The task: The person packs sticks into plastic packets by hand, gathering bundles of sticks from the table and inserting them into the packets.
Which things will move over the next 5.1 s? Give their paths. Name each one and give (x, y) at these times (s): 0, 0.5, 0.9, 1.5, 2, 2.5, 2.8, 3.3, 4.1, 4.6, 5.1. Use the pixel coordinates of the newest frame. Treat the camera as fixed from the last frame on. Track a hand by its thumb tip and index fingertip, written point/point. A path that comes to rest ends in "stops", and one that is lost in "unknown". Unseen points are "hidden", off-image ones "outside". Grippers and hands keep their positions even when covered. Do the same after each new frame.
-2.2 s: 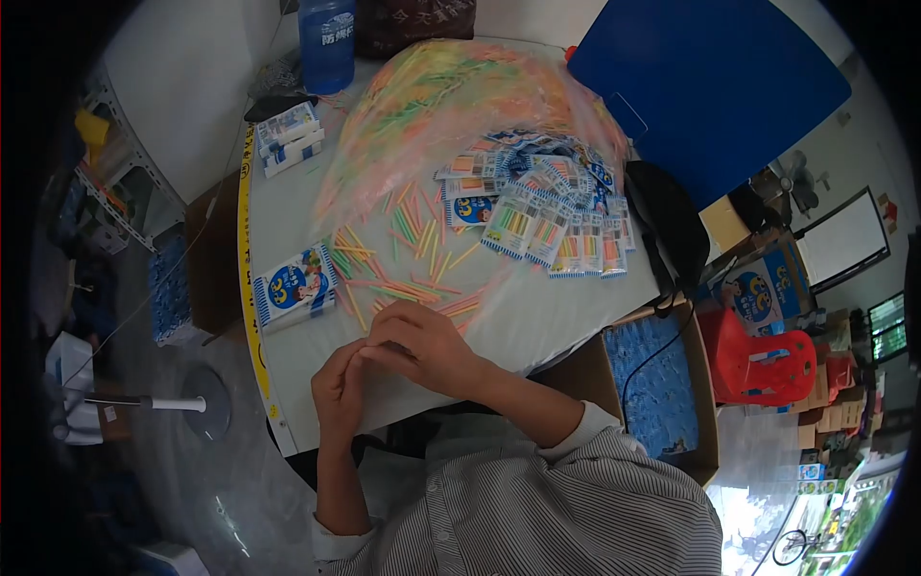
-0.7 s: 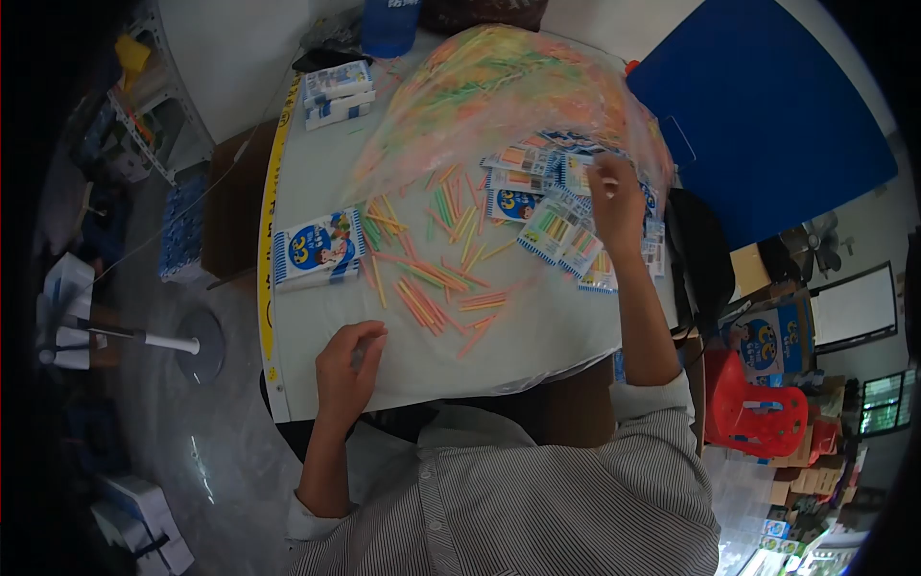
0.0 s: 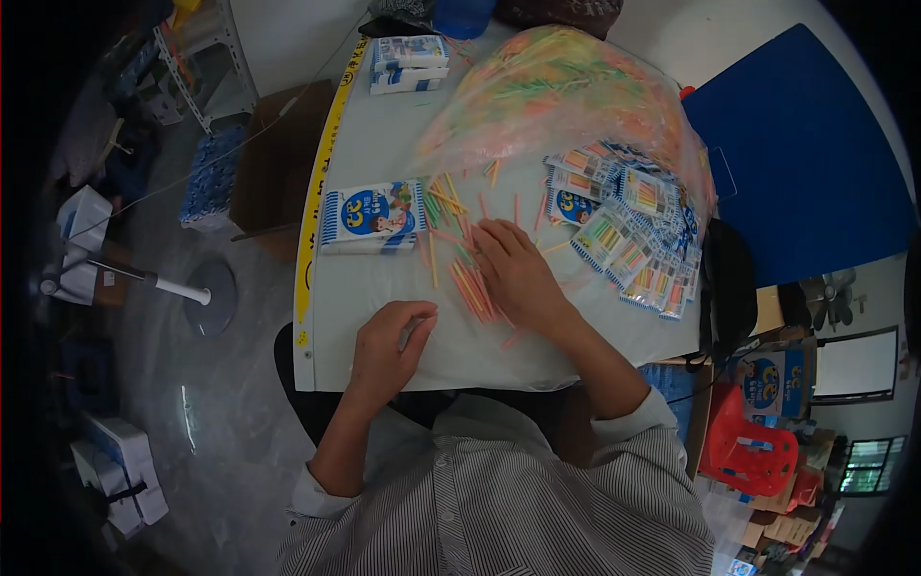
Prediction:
bundle of colored sticks: (473, 281) (497, 273) (483, 276) (507, 280) (507, 280) (500, 254) (494, 242) (545, 234) (511, 238) (498, 232) (479, 247)
left hand: (429, 322)/(427, 308) (479, 300)/(476, 285) (466, 336)/(460, 314) (464, 304)/(471, 288) (436, 324)/(452, 317) (488, 410)/(489, 368) (490, 365)/(488, 353) (488, 274)/(501, 274) (472, 202)/(489, 202) (499, 219)/(485, 191) (494, 247)/(504, 238)
right hand: (483, 257)/(477, 230) (528, 245)/(531, 230) (494, 281)/(503, 251) (537, 349)/(537, 328) (551, 357)/(545, 346) (495, 280)/(506, 222) (497, 254)/(507, 232) (534, 198)/(524, 208) (522, 251)/(545, 205) (546, 231)/(499, 215) (539, 226)/(509, 206)

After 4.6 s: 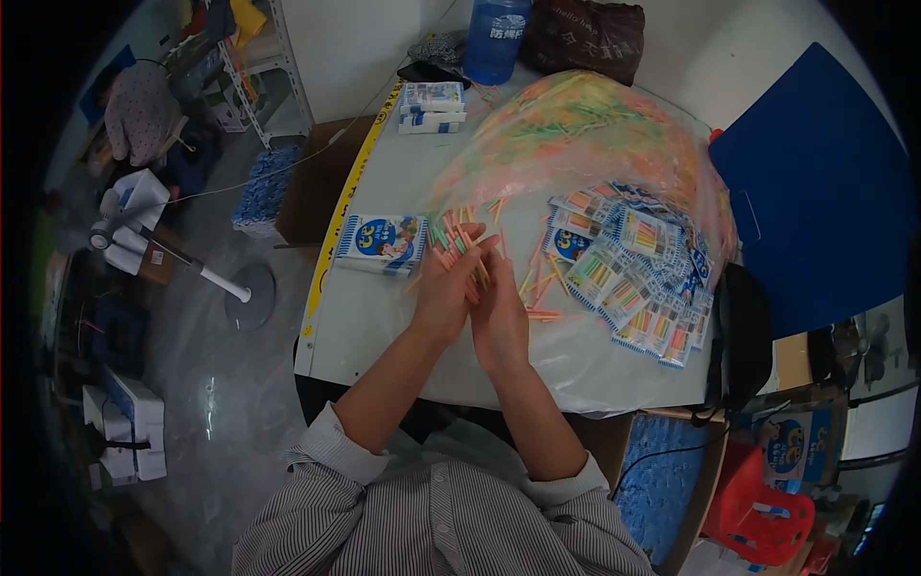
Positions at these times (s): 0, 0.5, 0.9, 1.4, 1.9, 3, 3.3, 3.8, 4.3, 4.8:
bundle of colored sticks: (463, 255) (448, 268) (456, 293) (426, 265) (424, 260) (430, 273) (412, 273) (409, 269) (393, 266) (391, 268)
left hand: (475, 247)/(470, 223) (470, 271)/(481, 265) (476, 306)/(479, 293) (427, 246)/(439, 234) (443, 258)/(451, 251) (451, 281)/(461, 269) (428, 261)/(443, 257) (426, 269)/(440, 265) (417, 269)/(431, 264) (414, 270)/(428, 266)
right hand: (513, 259)/(477, 243) (504, 253)/(487, 236) (468, 278)/(450, 272) (510, 258)/(507, 237) (471, 270)/(449, 252) (496, 266)/(488, 260) (494, 312)/(498, 302) (482, 299)/(481, 293) (399, 203)/(378, 192) (478, 76)/(483, 59)

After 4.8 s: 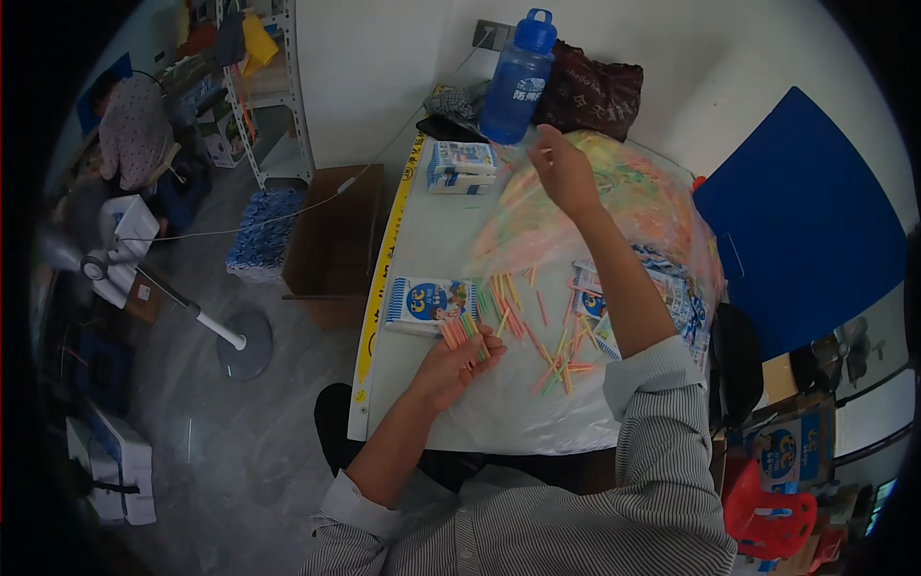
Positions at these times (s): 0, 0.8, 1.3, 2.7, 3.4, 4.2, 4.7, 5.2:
bundle of colored sticks: (463, 336) (481, 346) (474, 341) (470, 338) (476, 342) stops
large clear bag of sticks: (604, 199) (586, 204) stops
left hand: (478, 335)/(488, 330) (494, 344)/(503, 344) (486, 344)/(495, 348) (481, 340)/(488, 346) (486, 343)/(492, 350) (486, 343)/(491, 355) (488, 342)/(493, 352) (491, 350)/(493, 362)
right hand: (534, 152)/(537, 135) (483, 309)/(466, 303) (491, 335)/(485, 334) (492, 328)/(491, 323) (491, 330)/(487, 324) (493, 329)/(487, 323) (494, 333)/(491, 326) (489, 337)/(482, 330)

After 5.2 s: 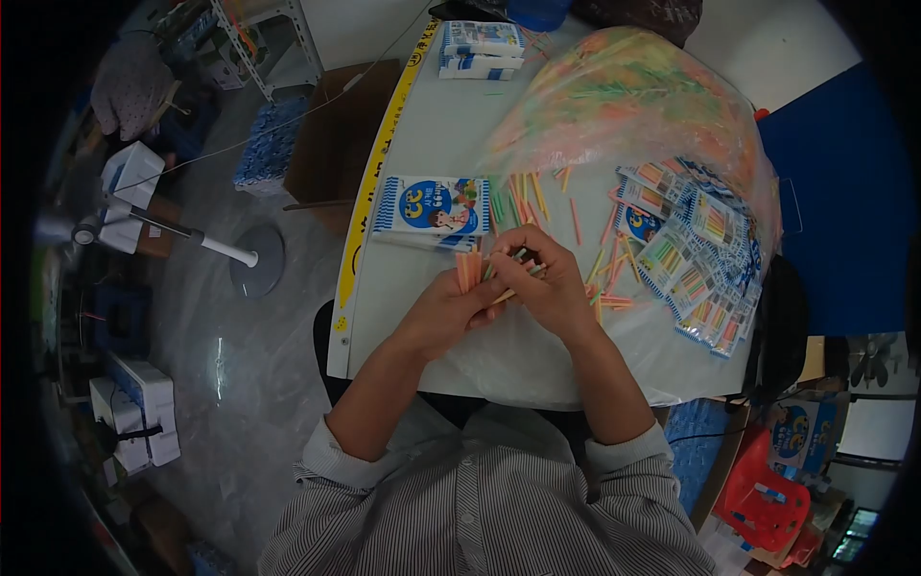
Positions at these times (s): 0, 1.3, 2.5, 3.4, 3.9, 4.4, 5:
blue and clear plastic packet: (432, 206) (432, 206) (432, 206) (443, 205) (445, 213) (467, 262) (483, 262)
bundle of colored sticks: (485, 271) (500, 275) (499, 270) (586, 247) (580, 256) (591, 268) (547, 311)
left hand: (501, 274)/(502, 290) (507, 289)/(514, 298) (505, 295)/(520, 295) (444, 228)/(443, 217) (422, 210)/(420, 196) (464, 245)/(453, 232) (501, 291)/(478, 260)
right hand: (498, 258)/(490, 247) (497, 270)/(497, 264) (525, 241)/(503, 218) (560, 234)/(556, 240) (552, 243)/(549, 245) (553, 249)/(552, 249) (515, 287)/(533, 285)

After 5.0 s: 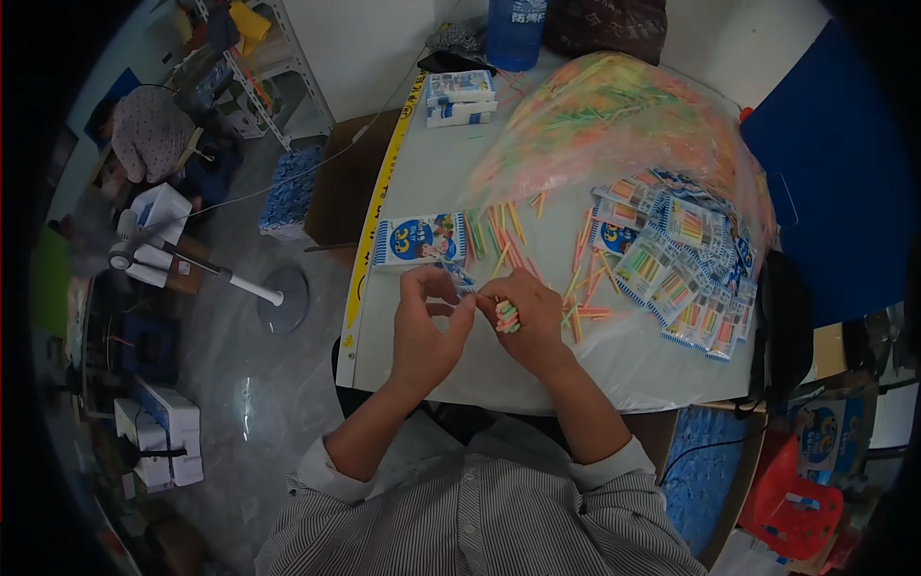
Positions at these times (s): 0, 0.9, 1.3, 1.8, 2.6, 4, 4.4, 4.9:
blue and clear plastic packet: (455, 279) (459, 274) (448, 266) (474, 303) (471, 313) (561, 308) (681, 304) (675, 302)
bundle of colored sticks: (507, 315) (504, 286) (505, 305) (498, 303) (473, 302) (556, 312) (679, 306) (676, 304)
left hand: (467, 301)/(445, 276) (446, 293)/(442, 275) (432, 284)/(427, 273) (468, 306)/(463, 294) (457, 302)/(453, 298) (479, 341)/(480, 317) (474, 338)/(472, 317) (474, 338)/(474, 326)
right hand: (478, 297)/(490, 293) (478, 286)/(484, 284) (488, 299)/(493, 295) (484, 330)/(511, 297) (475, 325)/(454, 284) (559, 326)/(562, 307) (683, 302)/(703, 299) (578, 312)/(583, 305)

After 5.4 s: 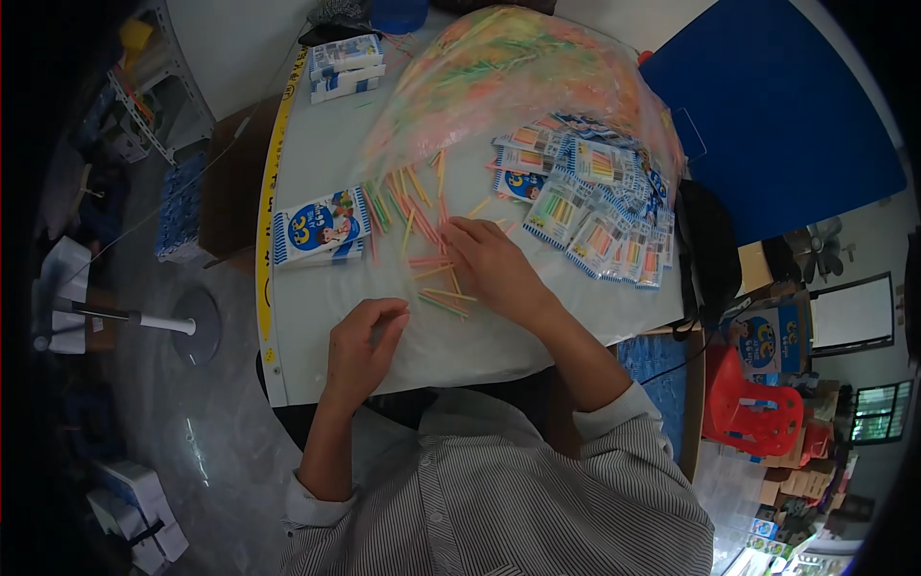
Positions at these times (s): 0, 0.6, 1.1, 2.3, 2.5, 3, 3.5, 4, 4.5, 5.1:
bundle of pink sticks: (426, 226) (426, 226) (426, 226) (437, 241) (439, 237) (433, 228) (432, 220) (448, 215) (441, 216) (393, 264)
left hand: (401, 319)/(398, 306) (403, 319)/(400, 306) (400, 319)/(398, 307) (416, 252)/(422, 237) (420, 254)/(419, 245) (414, 217)/(398, 222) (427, 226)/(419, 227) (447, 230)/(448, 215) (448, 205)/(462, 207) (386, 238)/(400, 234)
right hand: (464, 247)/(457, 224) (494, 182)/(494, 174) (452, 227)/(455, 219) (495, 265)/(489, 250) (486, 289)/(484, 272) (448, 233)/(452, 211) (436, 229)/(433, 214) (453, 219)/(453, 206) (490, 188)/(481, 174) (510, 247)/(505, 239)

